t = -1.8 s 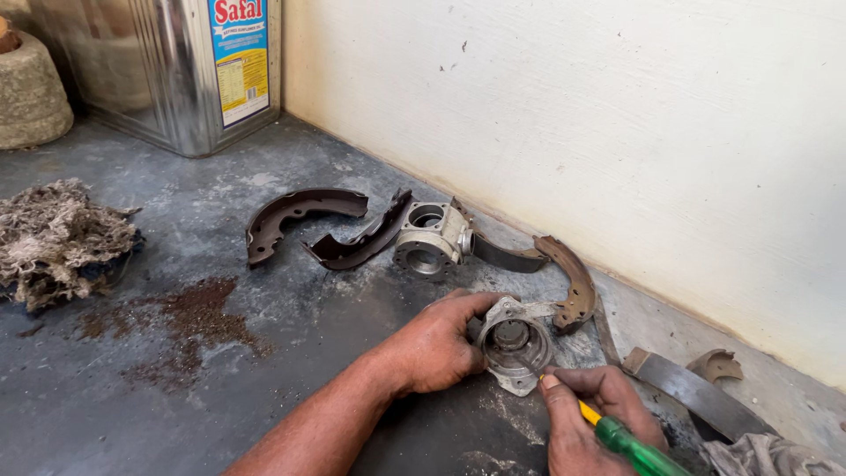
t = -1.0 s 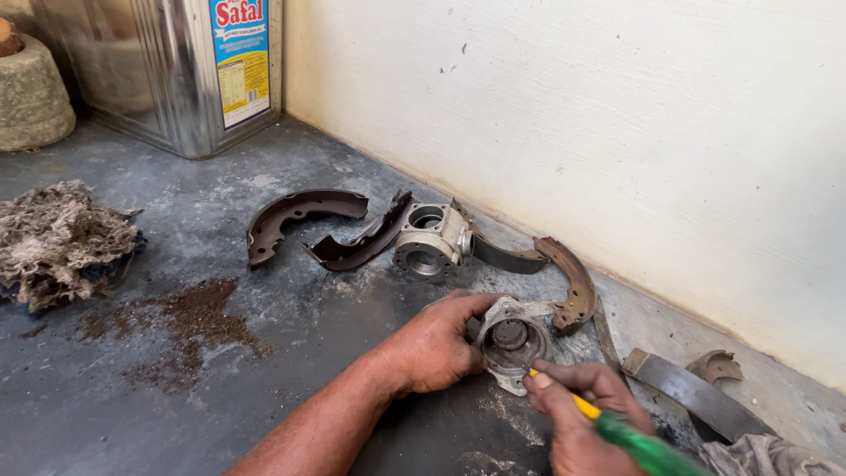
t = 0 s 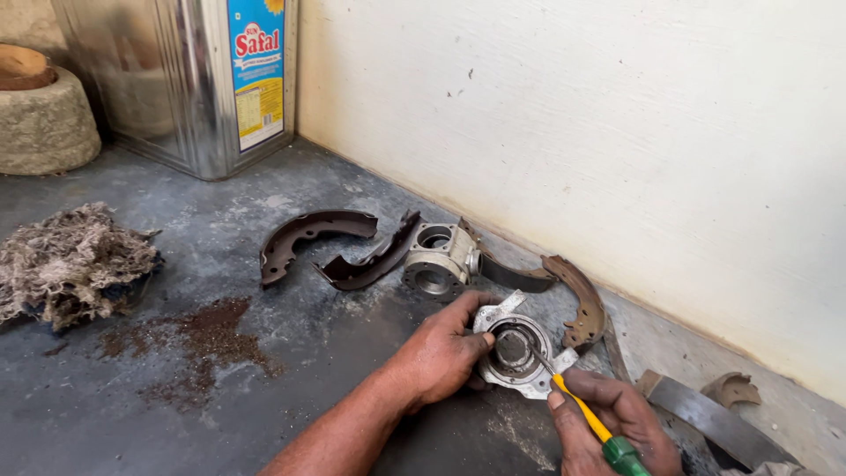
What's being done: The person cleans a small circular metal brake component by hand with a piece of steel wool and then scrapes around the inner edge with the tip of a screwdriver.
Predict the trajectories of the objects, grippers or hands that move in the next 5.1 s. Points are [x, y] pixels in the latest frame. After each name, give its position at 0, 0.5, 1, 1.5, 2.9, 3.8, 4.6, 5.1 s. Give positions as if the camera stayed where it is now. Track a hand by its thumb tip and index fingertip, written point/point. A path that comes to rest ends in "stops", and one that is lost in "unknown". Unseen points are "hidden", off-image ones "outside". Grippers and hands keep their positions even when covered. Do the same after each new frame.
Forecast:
round silver metal brake housing: [518, 350] [515, 358] [518, 363] [522, 363] [526, 374] stops
green and yellow screwdriver: [595, 424] [594, 422] [611, 414] [597, 422] [608, 416] [602, 411] [562, 425] [568, 427]
left hand: [489, 340]/[496, 305] [491, 334]/[500, 315] [496, 336]/[507, 324] [501, 330]/[506, 333] [508, 346]/[513, 331] stops
right hand: [559, 397]/[570, 385] [564, 396]/[573, 386] [575, 388]/[584, 384] [562, 392]/[566, 385] [567, 382]/[573, 377] [555, 381]/[557, 374] [527, 399]/[530, 392] [533, 403]/[535, 397]

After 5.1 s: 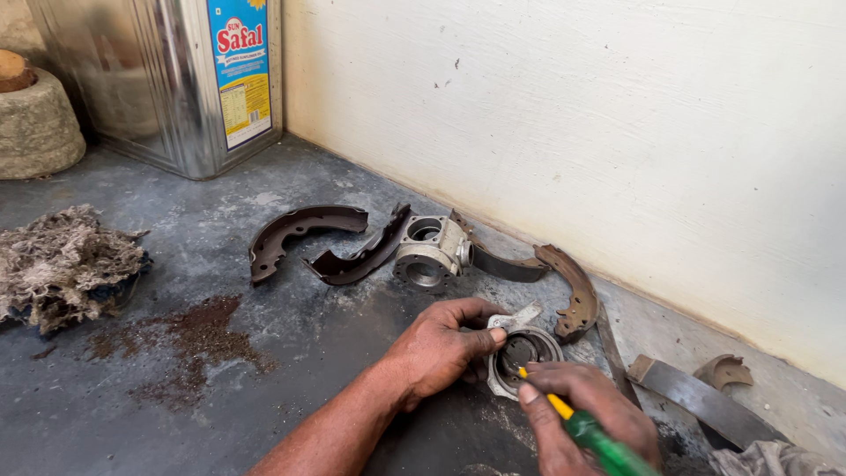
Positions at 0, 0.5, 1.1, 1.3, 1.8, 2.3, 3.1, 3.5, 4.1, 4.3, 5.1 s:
round silver metal brake housing: [524, 358] [520, 358] [518, 351] [517, 351] [520, 347] [522, 342] [533, 347] [517, 354] [516, 340] [507, 338] [506, 334]
green and yellow screwdriver: [564, 411] [602, 406] [567, 415] [582, 413] [573, 416] [647, 408] [718, 410] [712, 409] [690, 402] [700, 401] [632, 391]
left hand: [503, 336]/[503, 319] [501, 332]/[509, 320] [499, 325]/[497, 309] [500, 324]/[500, 312] [497, 324]/[500, 310] [502, 325]/[507, 305] [495, 356]/[500, 346] [466, 350]/[482, 341] [522, 383]/[508, 313] [512, 382]/[495, 307] [508, 375]/[519, 298]
right hand: [530, 389]/[531, 382] [555, 375]/[554, 368] [526, 399]/[528, 387] [534, 399]/[534, 391] [528, 400]/[527, 393] [587, 386]/[590, 384] [675, 379]/[680, 374] [670, 385]/[672, 375] [665, 380]/[661, 370] [679, 375]/[665, 366] [608, 366]/[607, 359]

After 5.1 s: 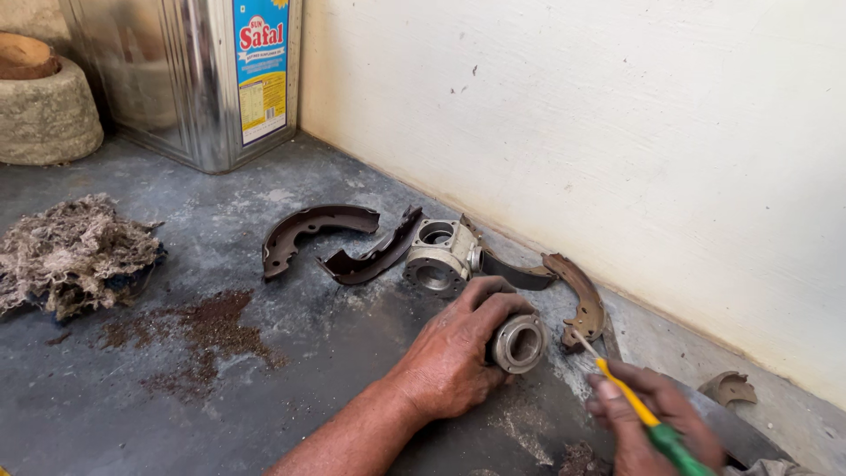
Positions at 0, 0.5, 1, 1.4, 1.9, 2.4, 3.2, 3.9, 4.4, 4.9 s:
green and yellow screwdriver: [638, 407] [632, 440] [636, 441] [621, 446] [606, 450] [592, 452] [589, 450] [612, 445] stops
left hand: [516, 384]/[530, 309] [502, 374]/[522, 304] [486, 374]/[514, 299] [500, 383]/[520, 283] [512, 377]/[526, 310] [505, 386]/[530, 311] [504, 388]/[531, 316] stops
right hand: [615, 381]/[614, 374] [603, 390]/[595, 385] [602, 403]/[601, 380] [578, 406]/[585, 393] [558, 401]/[564, 393] [536, 408]/[539, 399] [533, 403]/[535, 391] [551, 380]/[556, 392] stops

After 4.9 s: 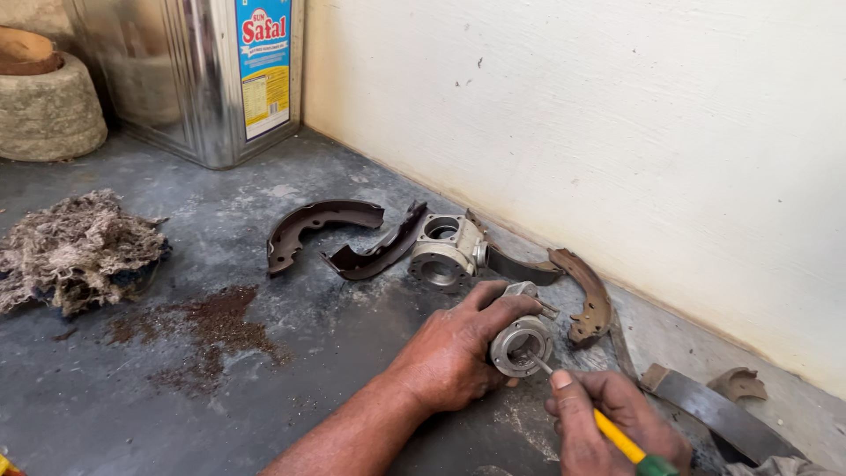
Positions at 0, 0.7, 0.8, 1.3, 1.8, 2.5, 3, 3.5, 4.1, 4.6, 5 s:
round silver metal brake housing: [521, 341] [522, 340] [523, 341] [522, 339] [521, 337] [517, 330] [512, 335] [533, 337] [537, 343] stops
green and yellow screwdriver: [621, 440] [637, 441] [625, 442] [643, 441] [625, 442] [594, 442] [626, 453] [640, 452] [623, 445] [639, 447] [624, 443]
left hand: [517, 389]/[541, 309] [516, 386]/[537, 304] [519, 386]/[541, 304] [520, 386]/[537, 303] [508, 371]/[528, 302] [503, 376]/[517, 290] [498, 377]/[519, 283] [527, 371]/[545, 295] [507, 369]/[559, 317] [522, 372]/[556, 314] [521, 372]/[552, 312]
right hand: [565, 374]/[565, 388] [572, 369]/[571, 379] [564, 369]/[567, 385] [578, 373]/[577, 385] [568, 378]/[572, 374] [539, 383]/[546, 374] [565, 387]/[564, 382] [597, 399]/[592, 394] [580, 389]/[583, 383] [581, 379]/[573, 377] [570, 378]/[564, 375]

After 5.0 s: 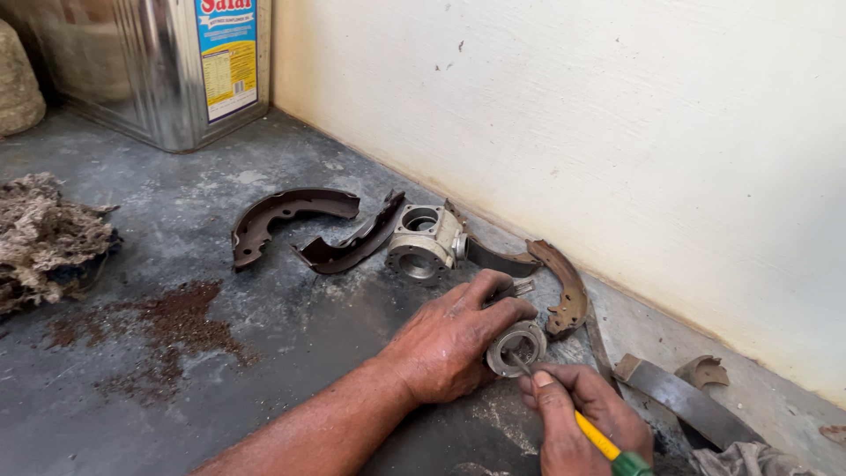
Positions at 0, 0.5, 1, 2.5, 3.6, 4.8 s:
green and yellow screwdriver: [599, 440] [622, 446] [625, 448] [584, 440] [666, 438] hidden
left hand: [499, 372]/[531, 310] [500, 372]/[532, 312] [494, 376]/[530, 310] [498, 378]/[526, 306] [495, 376]/[520, 298] [502, 381]/[516, 293]
right hand: [547, 375]/[540, 373] [566, 373]/[559, 372] [568, 380]/[559, 378] [545, 378]/[548, 371] [602, 373]/[594, 365] unknown

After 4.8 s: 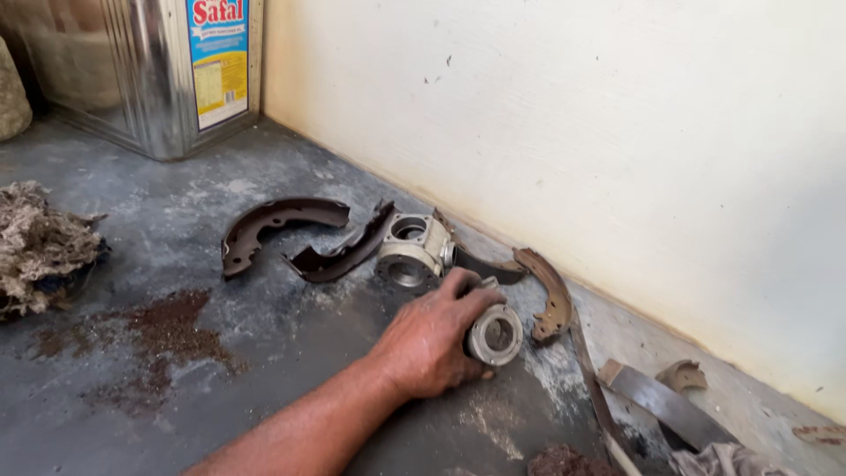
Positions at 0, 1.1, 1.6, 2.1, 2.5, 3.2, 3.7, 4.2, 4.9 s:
round silver metal brake housing: [493, 332] [506, 347] [507, 350] [507, 354] [506, 353] [502, 351] stops
left hand: [487, 379]/[500, 294] [488, 384]/[515, 316] [486, 376]/[519, 317] [482, 365]/[528, 324] [483, 373]/[527, 322] [492, 377]/[520, 318] [489, 375]/[512, 313] [493, 373]/[507, 309] [486, 375]/[513, 316]

